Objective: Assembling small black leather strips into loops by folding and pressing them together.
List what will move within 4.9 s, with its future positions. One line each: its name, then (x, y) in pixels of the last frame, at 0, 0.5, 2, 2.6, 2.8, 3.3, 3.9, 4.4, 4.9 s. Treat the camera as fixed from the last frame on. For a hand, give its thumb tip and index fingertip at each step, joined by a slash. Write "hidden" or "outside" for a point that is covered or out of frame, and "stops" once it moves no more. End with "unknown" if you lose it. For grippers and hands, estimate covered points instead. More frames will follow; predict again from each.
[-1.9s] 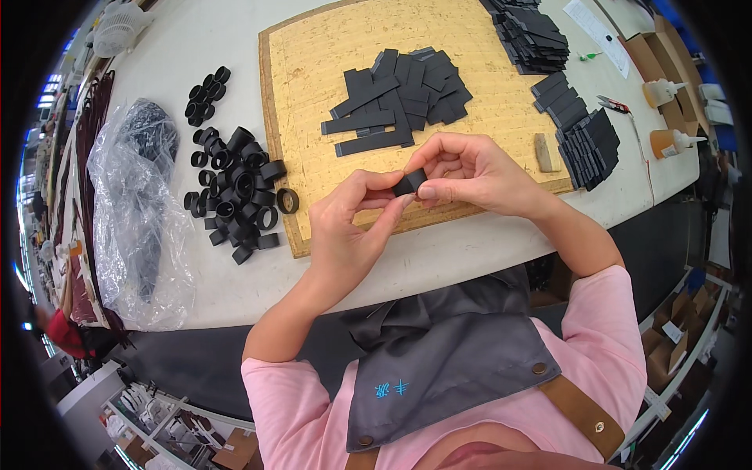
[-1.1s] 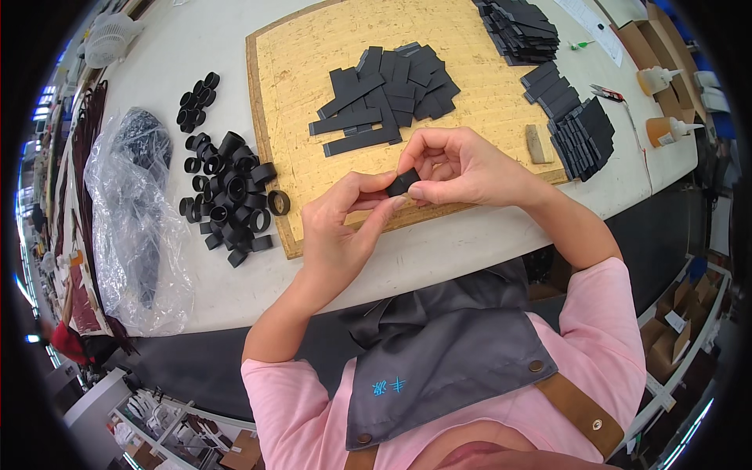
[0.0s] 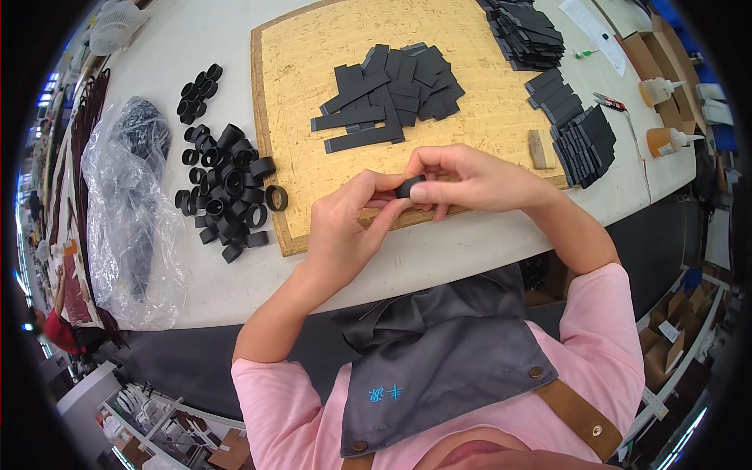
black leather strip: (360, 139) (360, 139) (387, 131) (396, 175) (387, 199) (404, 194) (394, 184) stops
left hand: (404, 203)/(395, 185) (408, 195)/(393, 182) (323, 141)/(335, 128) (387, 188)/(394, 172) (385, 204)/(397, 190) (395, 197)/(399, 190) (386, 181)/(381, 182) stops
right hand: (412, 190)/(412, 193) (401, 177)/(412, 186) (415, 143)/(406, 130) (414, 162)/(420, 173) (413, 158)/(408, 169) (418, 194)/(406, 181) (404, 181)/(409, 178) (402, 179)/(405, 175) (401, 177)/(405, 174)

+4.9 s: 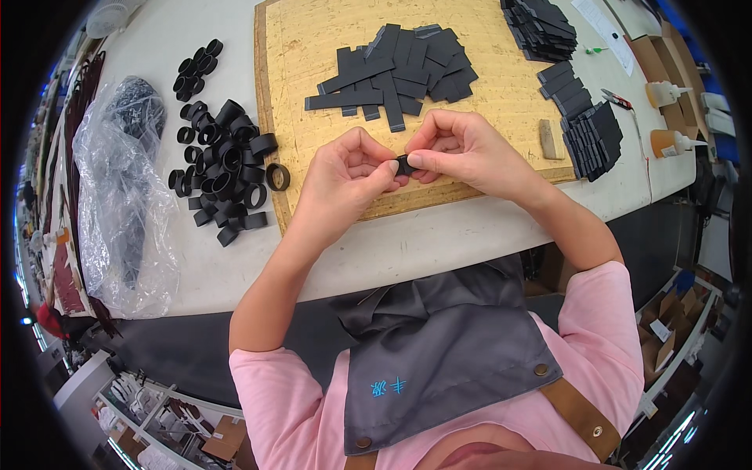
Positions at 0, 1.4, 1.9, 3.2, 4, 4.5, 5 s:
black leather strip: (403, 164) (407, 159) (406, 159) (413, 163) (414, 164) (416, 173) (421, 173)
left hand: (393, 161)/(389, 161) (395, 179)/(398, 167) (390, 178)/(398, 166) (408, 178)/(397, 160) (406, 180)/(400, 162) (412, 184)/(409, 166) (415, 186)/(408, 168)
right hand: (412, 158)/(415, 155) (421, 173)/(425, 157) (421, 173)/(422, 160) (427, 172)/(415, 154) (426, 170)/(414, 159) (425, 170)/(425, 177) (423, 160)/(431, 177)

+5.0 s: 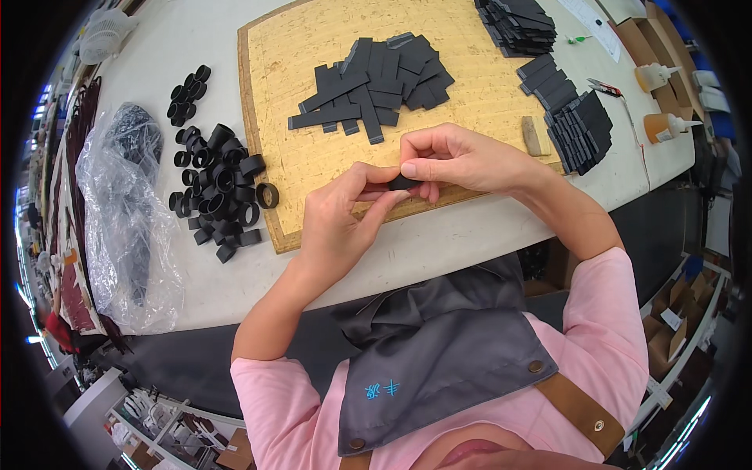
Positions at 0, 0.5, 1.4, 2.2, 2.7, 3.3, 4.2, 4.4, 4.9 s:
black leather strip: (402, 182) (408, 172) (407, 175) (306, 152) hidden hidden hidden hidden hidden
black leather strip: (324, 116) (324, 116) (324, 116) (324, 116) (338, 118) (375, 161) (396, 180) (394, 175) (391, 174)
left hand: (398, 195)/(390, 178) (400, 188)/(392, 170) (405, 186)/(393, 174) (304, 169)/(291, 152) (327, 128)/(325, 105) (365, 166)/(378, 154) (386, 173)/(385, 173) (384, 171)/(380, 172) (379, 171)/(375, 171)
right hand: (401, 169)/(412, 185) (407, 163)/(415, 169) (395, 157)/(416, 173) (374, 133)/(368, 132) (358, 117)/(350, 108) (406, 153)/(387, 133) (404, 176)/(400, 177) (402, 171)/(408, 170) (400, 166)/(401, 163)

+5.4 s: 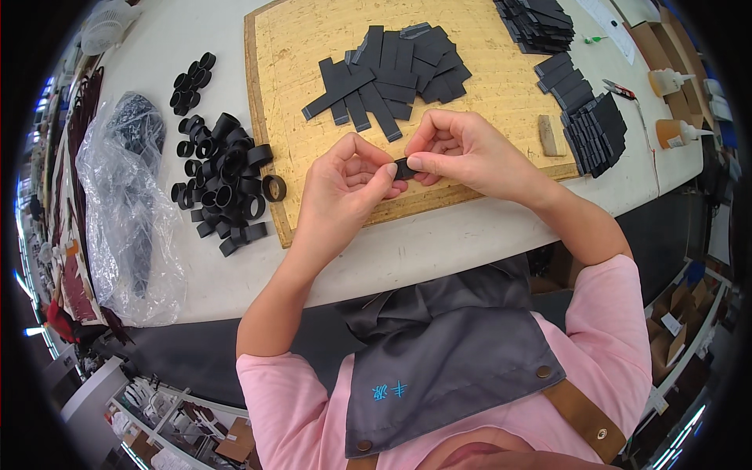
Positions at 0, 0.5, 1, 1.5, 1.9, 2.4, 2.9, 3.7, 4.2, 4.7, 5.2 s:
black leather strip: (403, 169) (403, 168) (403, 169) (407, 161) (405, 161) (400, 159) (406, 164) (409, 158) (410, 159) (417, 177) (416, 175)
left hand: (391, 166)/(388, 164) (391, 166)/(388, 165) (393, 166)/(389, 164) (391, 176)/(393, 164) (390, 176)/(396, 165) (384, 175)/(393, 167) (401, 180)/(404, 163) (405, 176)/(393, 158) (405, 176)/(394, 161) (412, 191)/(408, 170) (402, 190)/(400, 168)
right hand: (411, 161)/(417, 159) (410, 162)/(416, 159) (409, 161)/(416, 160) (426, 172)/(425, 157) (421, 174)/(423, 160) (417, 173)/(418, 159) (421, 170)/(423, 161) (424, 165)/(411, 148) (421, 168)/(412, 150) (426, 184)/(425, 184) (420, 197)/(429, 188)

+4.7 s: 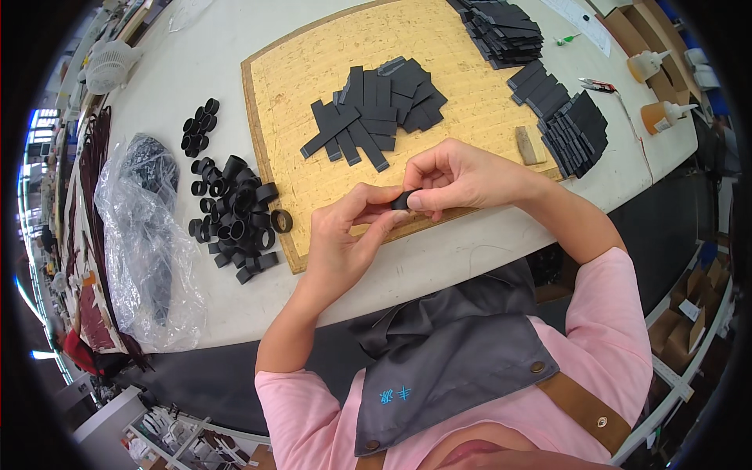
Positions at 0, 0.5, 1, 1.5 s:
black leather strip: (404, 201) (404, 200) (401, 194) (403, 186)
right hand: (411, 207)/(412, 207) (408, 219)/(417, 210) (407, 187)/(405, 195) (399, 185)/(410, 187)

